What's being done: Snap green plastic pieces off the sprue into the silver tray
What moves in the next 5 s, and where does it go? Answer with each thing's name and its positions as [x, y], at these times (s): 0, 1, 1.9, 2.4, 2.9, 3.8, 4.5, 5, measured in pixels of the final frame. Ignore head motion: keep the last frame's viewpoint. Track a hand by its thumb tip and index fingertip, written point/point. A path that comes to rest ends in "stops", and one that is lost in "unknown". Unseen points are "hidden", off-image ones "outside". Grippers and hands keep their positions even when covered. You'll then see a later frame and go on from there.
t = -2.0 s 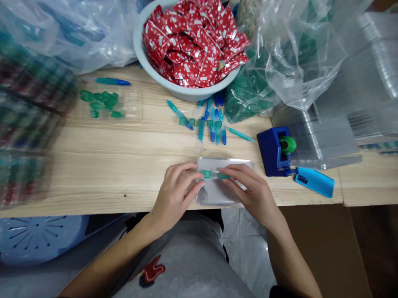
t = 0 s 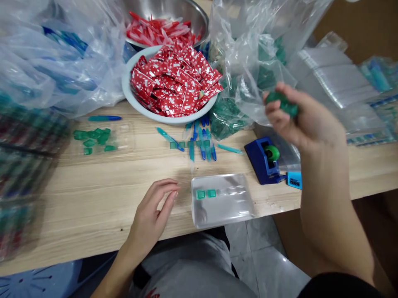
handful of green plastic pieces: hidden [227, 193] [225, 194] [260, 194] [264, 196] [253, 205] [272, 203] [271, 205]
green plastic piece: hidden hidden [205, 217] [218, 211] stops
green plastic piece: hidden hidden hidden [214, 194] [223, 192] hidden hidden hidden
green plastic piece: hidden hidden hidden hidden hidden [240, 196] [235, 195] [232, 191]
left hand: [173, 193]/[181, 190] [218, 202]/[225, 196] [224, 220]/[223, 209] [208, 200]/[218, 192] [228, 197]/[228, 190] [235, 198]/[242, 190] [233, 199]/[239, 193] [227, 200]/[234, 191]

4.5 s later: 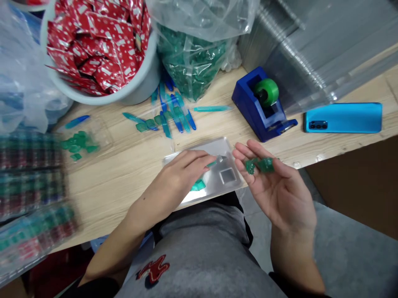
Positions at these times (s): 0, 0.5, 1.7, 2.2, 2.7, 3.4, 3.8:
clear plastic blister tray: [203, 172] [203, 172] [203, 172] [203, 172] [203, 172] [202, 169] [201, 185]
handful of green plastic pieces: [259, 166] [256, 168] [237, 196] [285, 182] [286, 180] [266, 184] [249, 193]
green plastic piece: [198, 185] [198, 185] [219, 201] [219, 161] [227, 159] [221, 156] [227, 166]
left hand: [208, 170]/[217, 160] [197, 174]/[206, 161] [211, 205]/[226, 189] [220, 170]/[228, 161] [221, 164]/[233, 157] [203, 191]/[205, 195] [207, 218]/[210, 212]
right hand: [270, 153]/[255, 143] [265, 157]/[254, 146] [218, 193]/[218, 190] [260, 174]/[255, 168] [267, 171]/[262, 164] [254, 173]/[250, 167] [247, 179]/[237, 166]

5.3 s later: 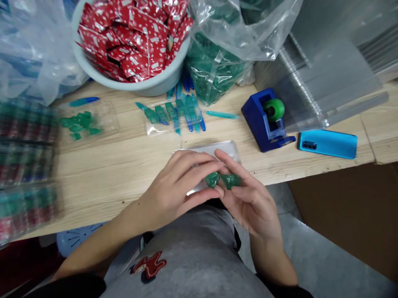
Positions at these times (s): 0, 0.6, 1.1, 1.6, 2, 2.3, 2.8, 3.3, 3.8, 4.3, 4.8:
handful of green plastic pieces: [224, 180] [217, 180] [215, 188] [215, 188] [215, 189] [213, 190] [221, 192] [223, 195] [225, 196] [224, 196] [226, 201]
green plastic piece: hidden hidden hidden hidden hidden hidden [205, 180] [204, 184] [209, 186] [212, 185] [208, 193]
left hand: [220, 194]/[224, 170] [204, 185]/[205, 181] [198, 185]/[206, 186] [194, 194]/[207, 186] [198, 191]/[203, 183] [194, 179]/[198, 187] [199, 181]/[197, 182] [196, 183]/[194, 190] [198, 190]/[202, 189] [204, 188]/[206, 184] [198, 187]/[202, 191]
right hand: [226, 187]/[219, 153] [210, 183]/[214, 169] [207, 188]/[204, 178] [207, 184]/[202, 178] [200, 194]/[199, 178] [205, 194]/[195, 179] [208, 187]/[206, 190] [210, 190]/[214, 197] [212, 192]/[215, 200] [211, 194]/[216, 202] [213, 198]/[218, 208]

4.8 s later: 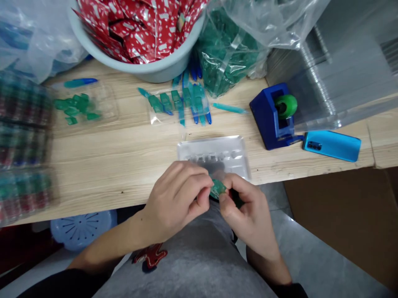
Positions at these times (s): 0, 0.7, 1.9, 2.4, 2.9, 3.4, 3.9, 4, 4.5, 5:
handful of green plastic pieces: [235, 197] [230, 201] [254, 186] [253, 172] [218, 170] [207, 180] [194, 209] [192, 212] [199, 169] [199, 155]
green plastic piece: [217, 188] [210, 189] [170, 162] [188, 159] stops
left hand: [208, 182]/[213, 186] [204, 180]/[211, 183] [173, 166]/[175, 158] [188, 164]/[193, 155] [198, 169]/[196, 151] [197, 183]/[204, 176] [184, 208]/[189, 208] [183, 210]/[186, 206] [179, 178]/[180, 171] [180, 159]/[187, 156]
right hand: [221, 193]/[227, 204] [218, 198]/[226, 209] [233, 176]/[233, 161] [243, 173]/[244, 155] [221, 177]/[226, 160] [207, 193]/[216, 166] [191, 218]/[190, 206] [189, 221]/[192, 211] [202, 177]/[193, 165] [208, 159]/[193, 151]

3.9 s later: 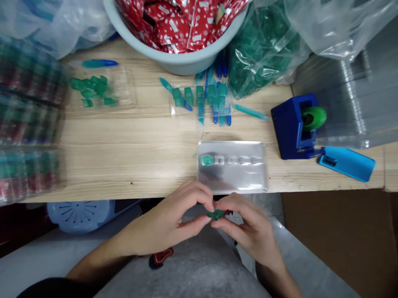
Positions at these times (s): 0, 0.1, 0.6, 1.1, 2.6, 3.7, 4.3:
handful of green plastic pieces: [216, 214] [215, 217] [225, 174] [226, 161] [224, 176] [220, 202] [219, 193]
left hand: [203, 212]/[212, 213] [204, 214]/[212, 212] [201, 180]/[204, 174] [201, 160]/[209, 157] [205, 172]/[213, 172] [211, 204]/[216, 206] [212, 190]/[212, 191]
right hand: [211, 223]/[212, 210] [211, 227]/[214, 216] [223, 182]/[218, 169] [230, 163]/[216, 154] [224, 181]/[221, 177] [227, 200]/[222, 201] [227, 205]/[218, 190]

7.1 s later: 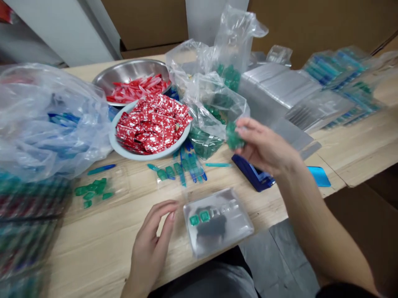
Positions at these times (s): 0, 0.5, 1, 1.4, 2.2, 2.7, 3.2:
handful of green plastic pieces: [234, 136] [218, 207] [231, 205] [241, 207] [247, 207] [238, 216] [235, 231]
green plastic piece: hidden hidden [203, 209] [199, 209] [215, 211] hidden hidden
left hand: [173, 214]/[181, 209] [211, 213]/[211, 208] [203, 208]/[205, 204] [199, 209]/[204, 200] [217, 215]/[218, 206] [229, 220]/[232, 208] [230, 230]/[229, 215]
right hand: [225, 129]/[232, 126] [221, 199]/[220, 197] [230, 207]/[231, 201] [242, 208]/[244, 203] [251, 210]/[248, 203] [240, 222]/[238, 212] [235, 223]/[229, 223]

